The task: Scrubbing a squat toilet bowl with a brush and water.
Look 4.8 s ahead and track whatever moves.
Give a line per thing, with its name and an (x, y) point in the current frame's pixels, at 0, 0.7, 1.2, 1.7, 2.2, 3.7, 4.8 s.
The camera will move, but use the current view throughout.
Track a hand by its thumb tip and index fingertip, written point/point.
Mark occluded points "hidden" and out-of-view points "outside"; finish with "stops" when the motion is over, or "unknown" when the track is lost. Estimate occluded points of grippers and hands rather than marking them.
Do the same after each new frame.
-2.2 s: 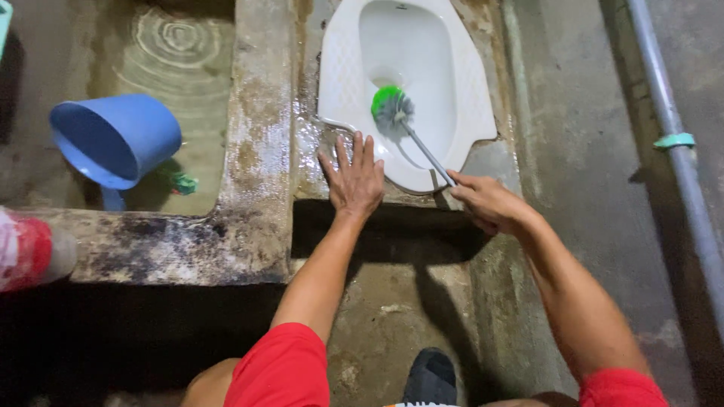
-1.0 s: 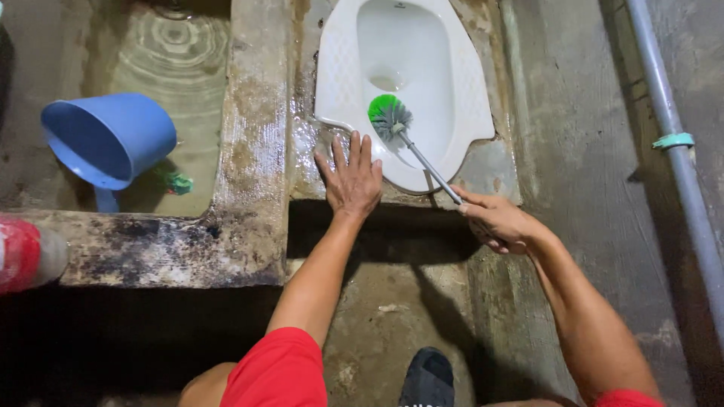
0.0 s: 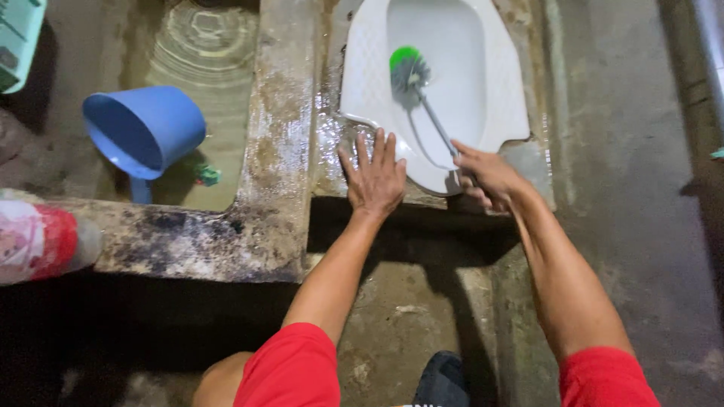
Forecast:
green and gray toilet brush: (425, 102) (430, 113) (437, 132) (425, 98) (444, 134) (466, 158) (478, 167)
left hand: (402, 161)/(388, 134) (403, 161)/(389, 135) (404, 161)/(391, 135) (403, 161)/(391, 134) (404, 160)/(391, 133) (442, 172)/(429, 176) (437, 206)/(427, 187)
right hand: (457, 160)/(452, 141) (467, 174)/(460, 153) (489, 198)/(478, 177) (444, 150)/(442, 132) (485, 198)/(476, 175) (477, 191)/(462, 173) (534, 188)/(543, 177)

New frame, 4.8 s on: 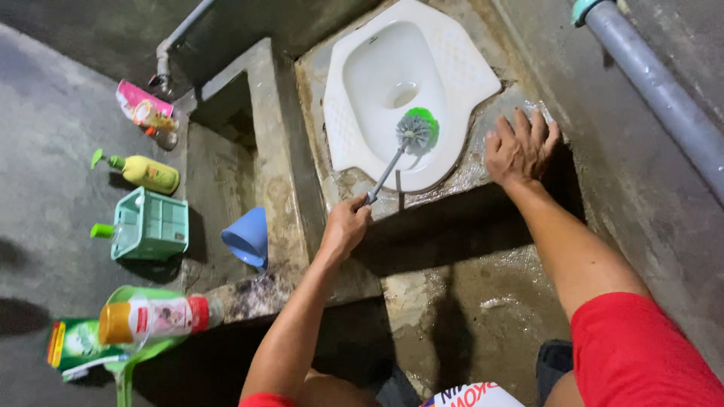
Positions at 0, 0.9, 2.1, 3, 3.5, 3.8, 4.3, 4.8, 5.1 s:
green and gray toilet brush: (397, 156) (409, 116) (405, 149) (409, 130) (406, 139) (410, 115) (409, 140) (409, 113) (405, 144)
left hand: (367, 205)/(367, 193) (390, 173)/(387, 160) (374, 220)/(374, 203) (383, 198)/(386, 186) (378, 205)/(380, 192) (391, 184)/(389, 170) (388, 202)/(383, 186) (399, 171)/(393, 159) (381, 212)/(383, 200)

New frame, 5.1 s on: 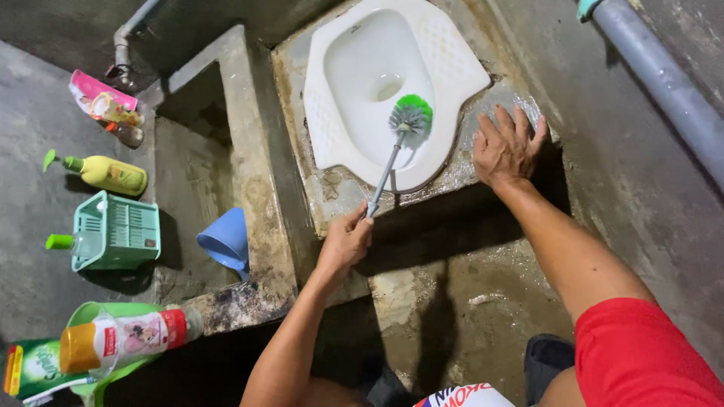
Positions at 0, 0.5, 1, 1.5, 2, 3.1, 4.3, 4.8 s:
green and gray toilet brush: (395, 148) (398, 116) (396, 118) (394, 151) (392, 114) (393, 149) (392, 112) (394, 127)
left hand: (371, 220)/(373, 205) (385, 182)/(378, 166) (382, 184)/(380, 172) (366, 222)/(370, 207) (382, 176)/(376, 162) (368, 221)/(370, 205) (384, 169)/(378, 155) (376, 193)/(373, 177)

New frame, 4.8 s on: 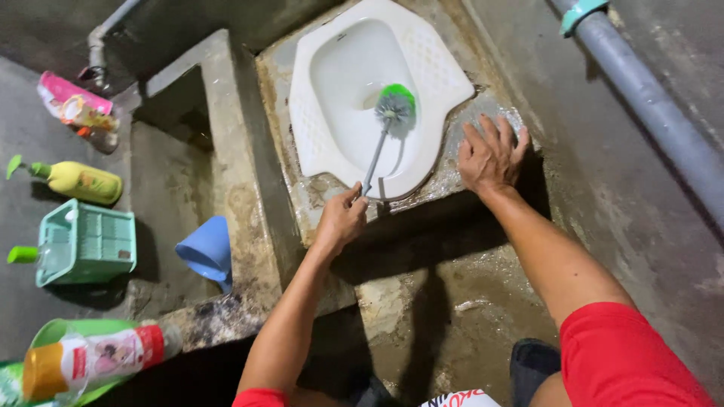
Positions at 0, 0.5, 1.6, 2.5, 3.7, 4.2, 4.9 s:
green and gray toilet brush: (384, 135) (379, 143) (380, 111) (375, 119) (380, 139) (379, 139) (375, 133)
left hand: (366, 200)/(363, 184) (358, 208)/(357, 195) (375, 172)/(368, 157) (368, 174)/(361, 162) (363, 204)/(359, 186) (364, 200)/(356, 186) (363, 196)/(354, 181)

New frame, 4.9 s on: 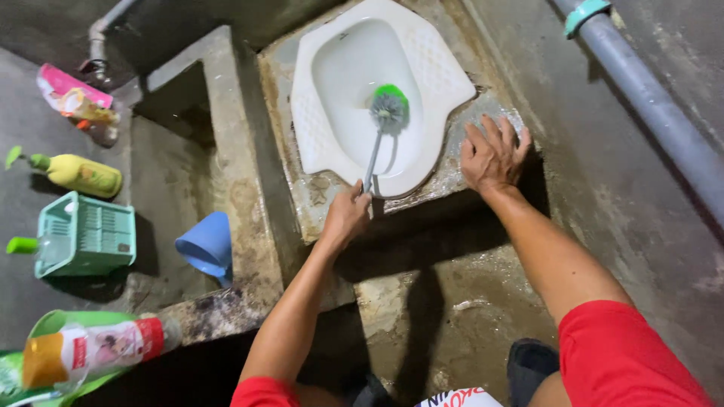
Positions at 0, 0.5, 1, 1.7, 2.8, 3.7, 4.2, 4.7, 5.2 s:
green and gray toilet brush: (379, 133) (384, 121) (381, 155) (382, 152) (380, 116) (382, 114) (384, 132) (378, 143) (380, 118)
left hand: (365, 195)/(357, 180) (379, 183)/(371, 169) (347, 226)/(352, 210) (352, 224)/(357, 205) (369, 180)/(370, 167) (372, 180)/(369, 164) (362, 203)/(362, 186) (360, 203)/(353, 188) (377, 173)/(365, 158)

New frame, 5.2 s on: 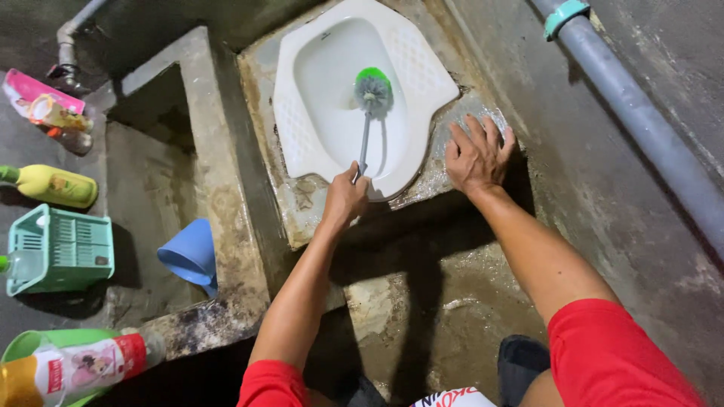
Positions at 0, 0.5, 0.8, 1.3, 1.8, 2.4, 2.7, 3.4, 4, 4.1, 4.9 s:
green and gray toilet brush: (366, 120) (367, 139) (365, 124) (366, 132) (360, 155) (365, 132) (367, 146) (364, 157) (365, 141) (363, 156) (362, 154)
left hand: (364, 176)/(352, 161) (345, 209)/(346, 191) (357, 187)/(348, 171) (356, 198)/(352, 183) (343, 221)/(347, 207) (357, 196)/(347, 181) (343, 219)/(345, 200) (343, 227)/(344, 210) (349, 208)/(342, 190) (340, 223)/(343, 208) (333, 224)/(335, 204)

